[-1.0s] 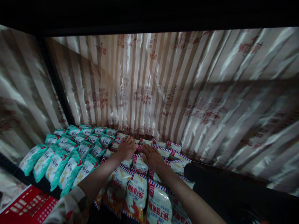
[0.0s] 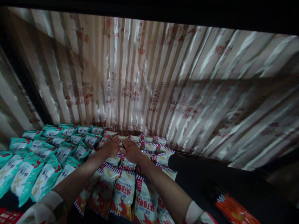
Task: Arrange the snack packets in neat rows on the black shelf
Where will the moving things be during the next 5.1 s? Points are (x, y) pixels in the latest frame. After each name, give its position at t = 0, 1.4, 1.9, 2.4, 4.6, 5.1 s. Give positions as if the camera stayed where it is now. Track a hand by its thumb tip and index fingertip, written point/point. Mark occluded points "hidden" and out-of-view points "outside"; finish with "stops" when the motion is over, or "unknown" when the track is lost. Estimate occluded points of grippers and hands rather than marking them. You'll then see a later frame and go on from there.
orange snack packet: (232, 208) (232, 208) (232, 208) (235, 216) (217, 221) outside
left hand: (120, 147)/(122, 143) (144, 155)/(144, 148) outside/(202, 212) outside unknown
right hand: (121, 148)/(122, 142) (153, 148)/(155, 142) (199, 180)/(198, 169) (240, 221)/(243, 209) outside/(228, 222) outside

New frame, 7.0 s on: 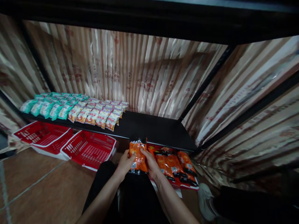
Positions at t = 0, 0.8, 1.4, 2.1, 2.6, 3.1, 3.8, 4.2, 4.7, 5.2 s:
orange snack packet: (138, 156) (135, 147) (128, 141) (135, 136) (139, 139) (138, 142) (132, 136) (129, 133) stops
left hand: (136, 153)/(134, 151) (133, 143)/(132, 143) (127, 139)/(126, 139) (135, 133)/(133, 132) (137, 133)/(137, 135) (138, 132)/(139, 136) (131, 125)/(129, 131) (128, 122)/(126, 128) (127, 122)/(126, 126) unknown
right hand: (140, 149)/(138, 149) (137, 139)/(134, 140) (130, 134)/(128, 136) (137, 132)/(136, 132) (141, 137)/(141, 136) (143, 139)/(143, 137) (134, 135)/(135, 133) (132, 132)/(132, 130) stops

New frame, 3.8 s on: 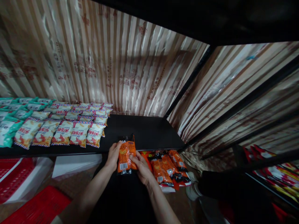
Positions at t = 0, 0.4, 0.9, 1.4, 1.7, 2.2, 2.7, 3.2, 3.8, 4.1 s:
orange snack packet: (126, 155) (122, 151) (120, 150) (120, 149) (124, 147) (130, 142) (136, 134) (133, 128) (130, 118) (125, 115)
left hand: (123, 141)/(121, 147) (118, 137)/(116, 143) (117, 134)/(115, 139) unknown
right hand: (130, 156)/(129, 150) (126, 152)/(125, 147) (125, 150)/(123, 147) (124, 147)/(122, 147) (127, 145)/(125, 145) (132, 140)/(131, 140) (136, 133)/(135, 134) (135, 129)/(135, 127) (133, 125)/(133, 123) (129, 121)/(128, 119)

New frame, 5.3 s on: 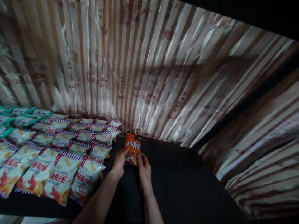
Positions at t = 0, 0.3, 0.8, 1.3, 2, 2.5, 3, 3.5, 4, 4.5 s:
orange snack packet: (132, 149) (133, 149) (131, 143) (126, 140) (124, 137) stops
left hand: (128, 149)/(130, 150) (129, 149)/(129, 150) (129, 149)/(125, 148) (126, 147)/(120, 142) (126, 149)/(120, 141) (125, 148)/(121, 142) (124, 148)/(124, 147) (124, 150)/(126, 147) (124, 149)/(123, 146) (124, 150)/(124, 148)
right hand: (139, 155)/(139, 152) (137, 156)/(137, 153) (134, 150)/(135, 147) (129, 146)/(130, 142) (128, 145)/(129, 141) (126, 145)/(129, 138) (125, 146)/(128, 139) (126, 148)/(129, 139) (127, 150)/(128, 142) (127, 151)/(129, 143)

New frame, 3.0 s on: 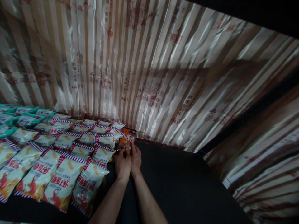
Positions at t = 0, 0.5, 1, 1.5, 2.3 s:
orange snack packet: (127, 139) (127, 139) (127, 139) (127, 140) (126, 146)
left hand: (127, 151)/(127, 150) (127, 153)/(130, 150) (127, 152)/(127, 149) (128, 153)/(127, 151) (150, 190)/(156, 184)
right hand: (128, 149)/(131, 142) (129, 151)/(132, 142) (130, 153)/(131, 145) (131, 155)/(132, 146) (152, 188)/(149, 173)

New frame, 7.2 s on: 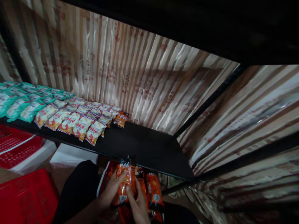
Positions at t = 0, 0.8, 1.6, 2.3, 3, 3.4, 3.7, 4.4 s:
orange snack packet: (125, 180) (123, 181) (125, 189) (124, 168) (132, 166) (135, 167) (135, 159) (140, 147)
left hand: (126, 170)/(127, 167) (124, 170)/(123, 168) (123, 177)/(116, 172) (125, 161)/(123, 157) (132, 175)/(129, 165) (132, 173)/(131, 164) (131, 157)/(130, 156) (134, 146)/(135, 141)
right hand: (129, 187)/(132, 175) (122, 189)/(127, 176) (123, 195)/(128, 183) (127, 178)/(127, 170) (135, 175)/(134, 169) (139, 166)/(136, 163) (139, 157)/(137, 156) (143, 143)/(142, 145)

